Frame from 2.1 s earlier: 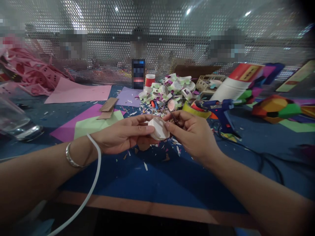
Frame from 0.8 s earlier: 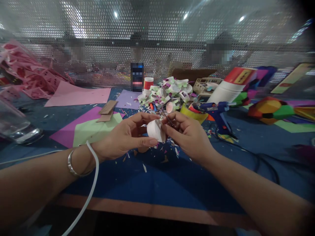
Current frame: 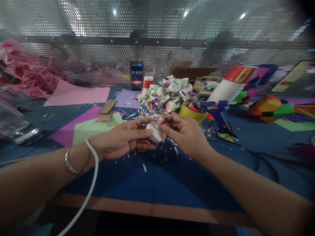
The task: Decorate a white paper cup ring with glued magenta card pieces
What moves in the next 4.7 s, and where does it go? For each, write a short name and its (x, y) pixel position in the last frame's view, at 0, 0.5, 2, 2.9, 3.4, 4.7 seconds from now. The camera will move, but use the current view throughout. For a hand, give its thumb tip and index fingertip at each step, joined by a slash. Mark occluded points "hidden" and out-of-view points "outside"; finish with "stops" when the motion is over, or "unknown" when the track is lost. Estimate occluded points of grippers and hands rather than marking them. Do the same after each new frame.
white paper cup base ring: (156, 132) (154, 129) (148, 131) (153, 130) (150, 123) (147, 122)
small dark thread snips: (168, 123) (171, 123) (163, 134) (173, 123) (170, 124) hidden
left hand: (154, 132)/(160, 122) (149, 119)/(158, 123) (150, 120)/(153, 126) (156, 144)/(160, 122) (152, 137)/(154, 114) (147, 132)/(156, 114)
right hand: (159, 126)/(160, 126) (159, 125)/(159, 124) (153, 137)/(158, 143) (162, 126)/(165, 128) (160, 128)/(163, 130) (156, 130)/(166, 141)

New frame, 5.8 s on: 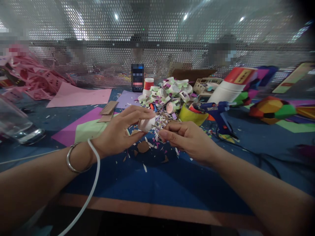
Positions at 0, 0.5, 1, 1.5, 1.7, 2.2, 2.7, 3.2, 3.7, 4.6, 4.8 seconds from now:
white paper cup base ring: (147, 123) (143, 127) (145, 125) (145, 125) (145, 125) (147, 124) (144, 128) (148, 123) (143, 123) (146, 144) (146, 146)
left hand: (147, 132)/(158, 118) (145, 133)/(150, 121) (144, 134)/(151, 119) (145, 134)/(151, 120) (145, 134)/(151, 119) (144, 128)/(153, 123) (149, 137)/(147, 122) (142, 127)/(151, 123) (148, 130)/(149, 121) (150, 141)/(147, 145) (155, 145)/(148, 150)
right hand: (158, 133)/(168, 144) (156, 131)/(168, 144) (155, 135)/(164, 147) (154, 136)/(160, 146) (154, 136)/(158, 146) (154, 138)/(159, 146) (153, 137)/(160, 148) (153, 138)/(160, 146) (156, 130)/(166, 140) (150, 141)/(156, 141) (152, 141)/(158, 143)

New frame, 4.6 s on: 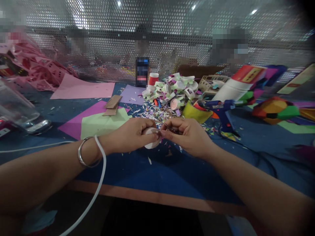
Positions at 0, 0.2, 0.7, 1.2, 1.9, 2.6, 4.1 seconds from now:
white paper cup base ring: (152, 138) (152, 140) (155, 139) (154, 136) (154, 138) (156, 137) (156, 127)
small dark thread snips: (166, 127) (166, 125) (169, 122) (174, 126) (169, 126) (171, 123) (173, 130)
left hand: (156, 136)/(152, 139) (162, 139)/(154, 144) (167, 138)/(157, 141) (166, 138)/(159, 139) (163, 137)/(156, 140) (167, 142)/(162, 141) (161, 129)/(160, 130)
right hand: (157, 135)/(161, 135) (159, 135)/(164, 137) (163, 131)/(167, 135) (163, 132)/(165, 133) (160, 131)/(165, 134) (164, 136)/(169, 137) (165, 134)/(170, 135)

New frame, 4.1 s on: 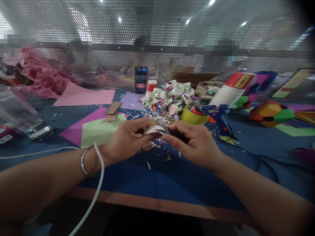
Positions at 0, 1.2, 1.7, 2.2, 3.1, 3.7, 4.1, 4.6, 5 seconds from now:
white paper cup base ring: (154, 131) (155, 136) (156, 139) (155, 141) (157, 134) (154, 133) (155, 137) (156, 139) (156, 144)
small dark thread snips: (170, 134) hidden (174, 127) (171, 124) (170, 125) (170, 128) (170, 132) (172, 133) (172, 135)
left hand: (158, 133)/(158, 135) (164, 136)/(159, 137) (166, 141)/(161, 143) (165, 145)/(159, 143) (161, 125)/(161, 130) (159, 124)/(159, 128) (161, 127)/(158, 132) (163, 128)/(161, 133) (164, 133)/(161, 138)
right hand: (163, 138)/(168, 139) (170, 122)/(175, 133) (162, 133)/(166, 134) (165, 135)/(170, 138) (166, 127)/(172, 136) (166, 131)/(173, 139) (166, 132)/(170, 141) (167, 134)/(176, 143) (169, 137)/(182, 147)

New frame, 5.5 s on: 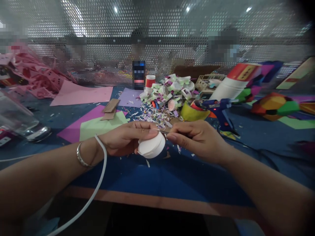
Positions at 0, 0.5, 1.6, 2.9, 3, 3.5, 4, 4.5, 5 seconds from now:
white paper cup base ring: (152, 144) (150, 144) (154, 146) (153, 150) (153, 151) (157, 146) (151, 128) (153, 125) (152, 122)
left hand: (162, 132)/(156, 139) (160, 131)/(152, 141) (163, 136)/(157, 143) (161, 142)/(158, 147) (161, 144)/(158, 148) (162, 135)/(163, 142) (155, 126)/(154, 119) (153, 124)/(155, 116) (155, 133)/(152, 114)
right hand: (166, 136)/(176, 147) (165, 137)/(172, 144) (160, 141)/(168, 139) (162, 140)/(161, 142) (162, 143)/(162, 144) (163, 137)/(166, 138) (165, 133)/(173, 134) (161, 141)/(166, 138) (164, 131)/(166, 131)

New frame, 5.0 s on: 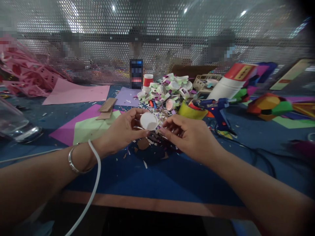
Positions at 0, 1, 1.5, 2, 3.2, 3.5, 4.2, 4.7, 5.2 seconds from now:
white paper cup base ring: (149, 121) (149, 123) (149, 126) (142, 116) (140, 121) stops
white paper cup round piece: hidden hidden (159, 122) (152, 131) stops
left hand: (153, 133)/(149, 114) (154, 130)/(151, 122) (156, 129)/(155, 127) (147, 125)/(141, 108) (144, 122)/(150, 123) (151, 123)/(156, 118) (152, 119)/(156, 123) (157, 128)/(157, 122) (154, 133)/(158, 129)
right hand: (162, 131)/(164, 130) (161, 131)/(161, 127) (166, 137)/(166, 138) (165, 131)/(167, 133) (172, 115)/(165, 121) (167, 120)/(158, 122) (158, 135)/(146, 125) (166, 128)/(145, 122) (159, 144)/(140, 134)

